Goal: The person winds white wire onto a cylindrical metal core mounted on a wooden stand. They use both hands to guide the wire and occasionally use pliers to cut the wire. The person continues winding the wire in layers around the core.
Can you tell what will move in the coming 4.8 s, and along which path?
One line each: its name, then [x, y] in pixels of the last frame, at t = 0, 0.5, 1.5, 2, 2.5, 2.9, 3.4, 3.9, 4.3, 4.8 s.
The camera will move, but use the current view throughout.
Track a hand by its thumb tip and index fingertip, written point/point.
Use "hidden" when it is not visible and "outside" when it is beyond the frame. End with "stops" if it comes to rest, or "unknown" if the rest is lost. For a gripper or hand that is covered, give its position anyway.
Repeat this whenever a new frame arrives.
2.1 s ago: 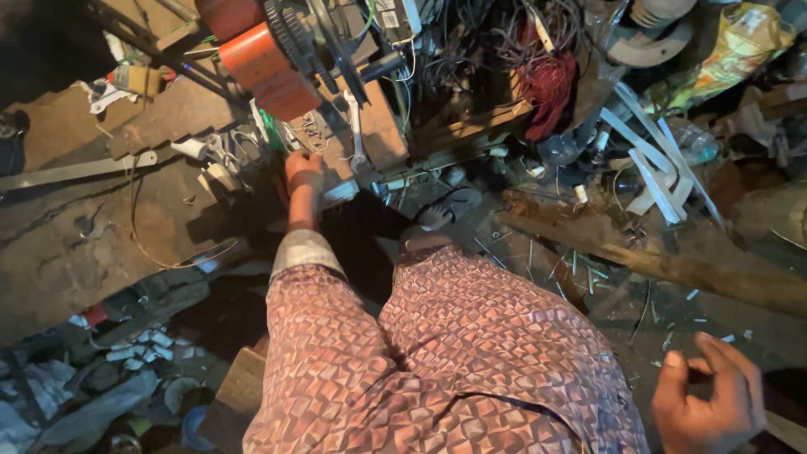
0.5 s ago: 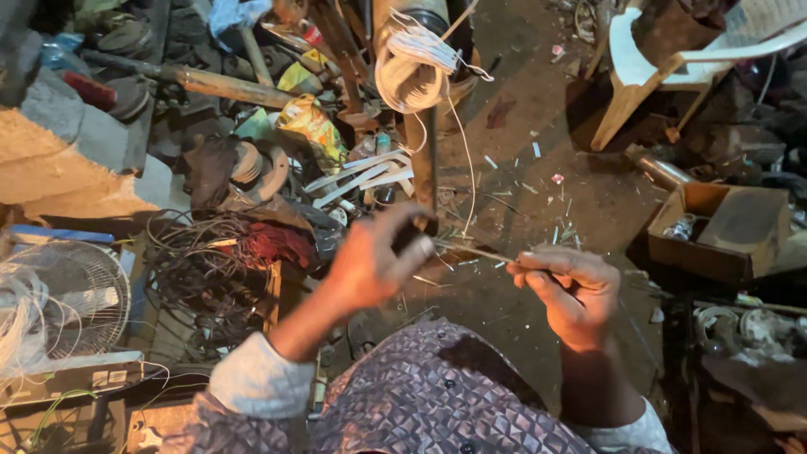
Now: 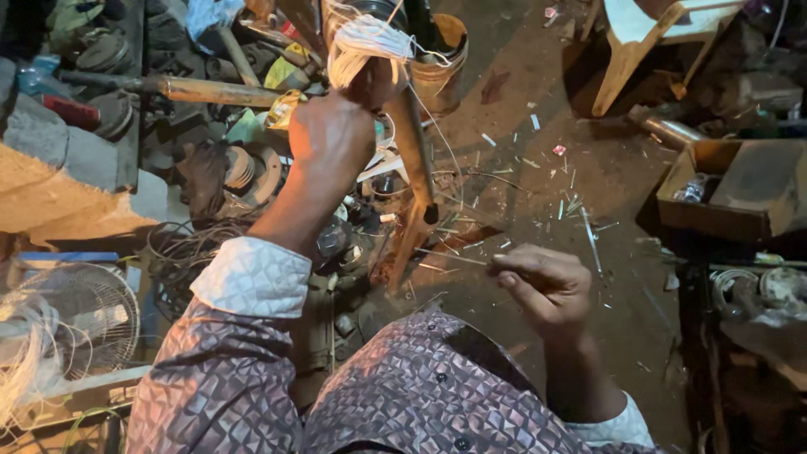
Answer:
cylindrical metal core with white wire windings: [368, 30] [383, 48] [396, 32] [390, 35] [383, 37] [386, 40] [394, 49] [412, 47] [424, 43] [412, 45]
thin wooden strip: [462, 259] [463, 195] [421, 85] [427, 85] hidden hidden hidden hidden hidden hidden
left hand: [355, 123]/[353, 125] [367, 114]/[362, 125] [382, 112]/[375, 126] [375, 113]/[369, 122] [365, 117]/[359, 122] [370, 121]/[362, 127] [364, 130]/[359, 140] [389, 126]/[382, 139] [399, 122]/[390, 137] [381, 132]/[372, 135]
right hand: [505, 273]/[500, 260] [489, 217]/[491, 201] [426, 99]/[432, 85] [431, 98]/[425, 99] [402, 109]/[411, 104] [414, 102]/[417, 95] [411, 114]/[413, 101] [423, 125]/[428, 108] [444, 102]/[443, 84] [429, 116]/[428, 101]

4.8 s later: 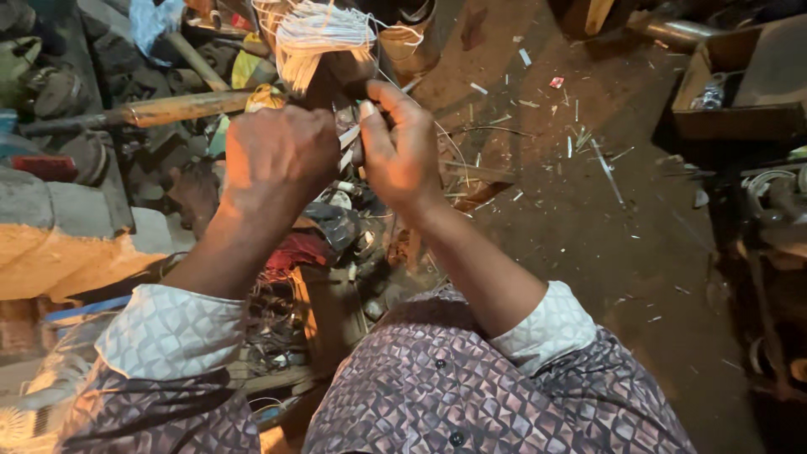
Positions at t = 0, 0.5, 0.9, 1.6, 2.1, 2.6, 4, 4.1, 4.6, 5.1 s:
cylindrical metal core with white wire windings: [320, 28] [310, 26] [317, 31] outside outside outside outside outside outside [355, 20]
thin wooden strip: hidden [369, 104] [378, 113] [377, 58] hidden hidden [431, 41] [434, 46] [428, 35] [408, 44]
left hand: [322, 134]/[314, 140] [306, 139]/[301, 143] [320, 120]/[310, 132] [328, 117]/[320, 131] [362, 105]/[343, 119] [367, 104]/[343, 122] [359, 99]/[356, 117] [357, 108]/[355, 122] [346, 103]/[341, 126] [339, 105]/[331, 116]
right hand: [366, 107]/[362, 88] [394, 141]/[384, 117] [413, 151]/[409, 115] [386, 91]/[372, 67] [383, 63]/[376, 44] [384, 52]/[385, 46] [421, 79]/[417, 56] [419, 80]/[411, 55] [408, 75]/[401, 44] [405, 79]/[390, 49]

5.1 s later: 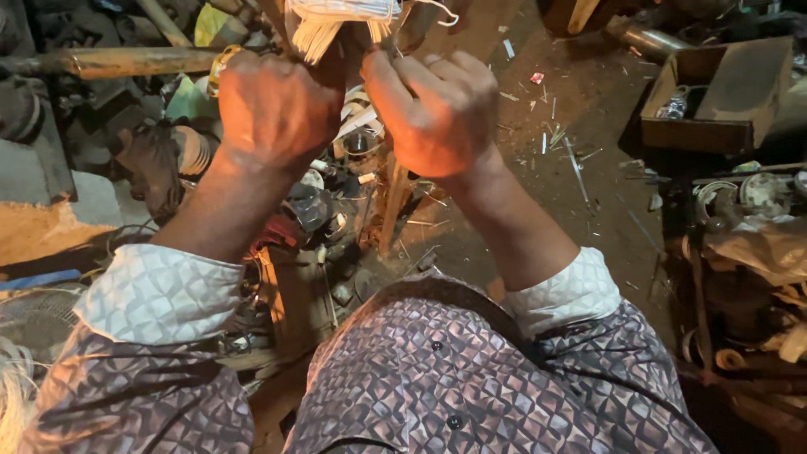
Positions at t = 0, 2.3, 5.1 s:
cylindrical metal core with white wire windings: [342, 13] outside outside
thin wooden strip: [396, 49] [461, 59] hidden
right hand: [390, 83]/[378, 52] [405, 92]/[404, 83] [387, 92]/[414, 105]

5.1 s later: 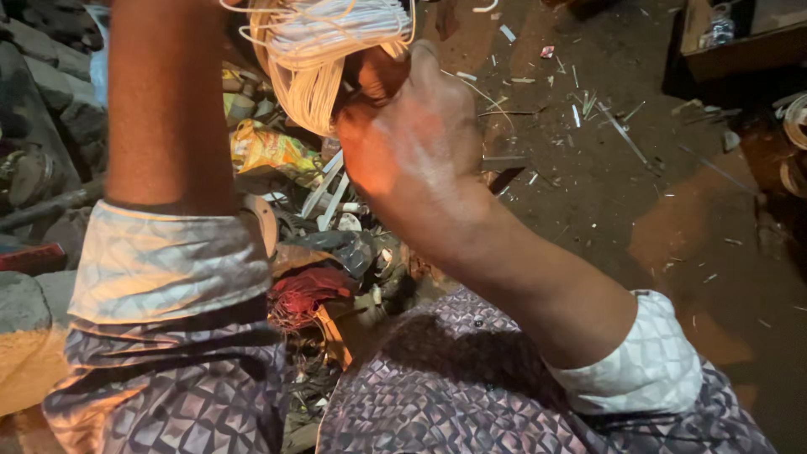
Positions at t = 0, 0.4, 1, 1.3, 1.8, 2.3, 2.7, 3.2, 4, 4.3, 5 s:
cylindrical metal core with white wire windings: [322, 38] outside outside outside outside outside outside outside outside outside outside
right hand: [359, 121]/[391, 125] [374, 169]/[344, 114] [480, 275]/[457, 232] [494, 303]/[468, 261] [496, 308]/[471, 271] [485, 202]/[457, 174] [442, 157]/[396, 122] [401, 85]/[396, 59] [408, 65]/[418, 69] [410, 77]/[415, 75] [477, 91]/[475, 35]

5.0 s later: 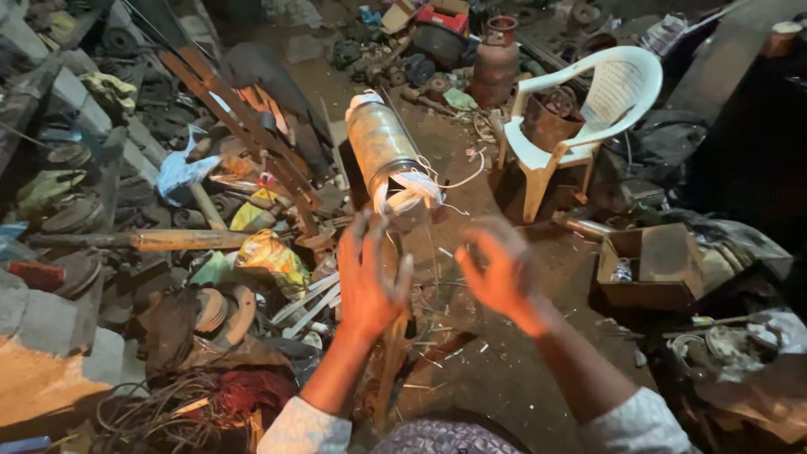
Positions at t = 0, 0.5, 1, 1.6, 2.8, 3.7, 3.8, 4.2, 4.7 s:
left hand: [410, 260]/[385, 217] [429, 267]/[422, 251] [419, 235]/[394, 204] [398, 199]/[395, 167] [410, 256]/[405, 239] [408, 245]/[404, 209] [405, 232]/[402, 209] [400, 220]/[401, 222] [437, 241]/[400, 198]
right hand: [457, 249]/[461, 225] [439, 219]/[443, 216] [444, 216]/[444, 216] [439, 221]/[441, 224] [435, 226]/[434, 220] [436, 221]/[420, 215] [436, 219]/[417, 211] [421, 218]/[423, 210] [420, 219]/[423, 207]

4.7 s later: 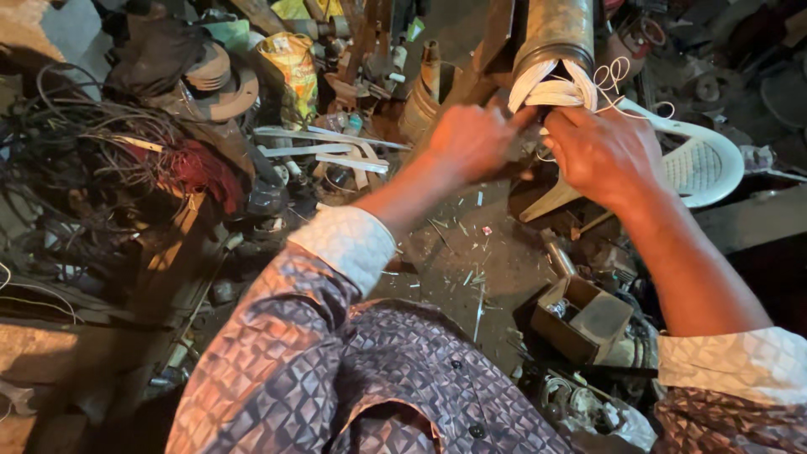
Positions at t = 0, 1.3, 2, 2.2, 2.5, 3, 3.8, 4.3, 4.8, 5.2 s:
cylindrical metal core with white wire windings: [556, 38] [569, 44] [551, 104] [546, 109] [549, 100] [569, 62] [562, 59] outside outside outside
dark metal swivel cradle: [504, 44] [504, 44] hidden hidden hidden [521, 40] [517, 58] [511, 66] [535, 61] [550, 60]
left hand: [528, 175]/[527, 108] [516, 144]/[507, 131] [494, 150]/[488, 146] [493, 154]/[486, 148] [497, 157]/[487, 156] outside outside [542, 182]/[542, 100] [545, 15]/outside [550, 20]/[553, 9]
right hand: [545, 142]/[559, 134] [566, 152]/[572, 157] [542, 166]/[543, 169] [540, 168]/[550, 156] [529, 194]/[538, 186] [421, 175]/[454, 128] [487, 95]/[529, 72] [593, 35]/[591, 29] [574, 125]/[573, 113] [500, 125]/[529, 90]

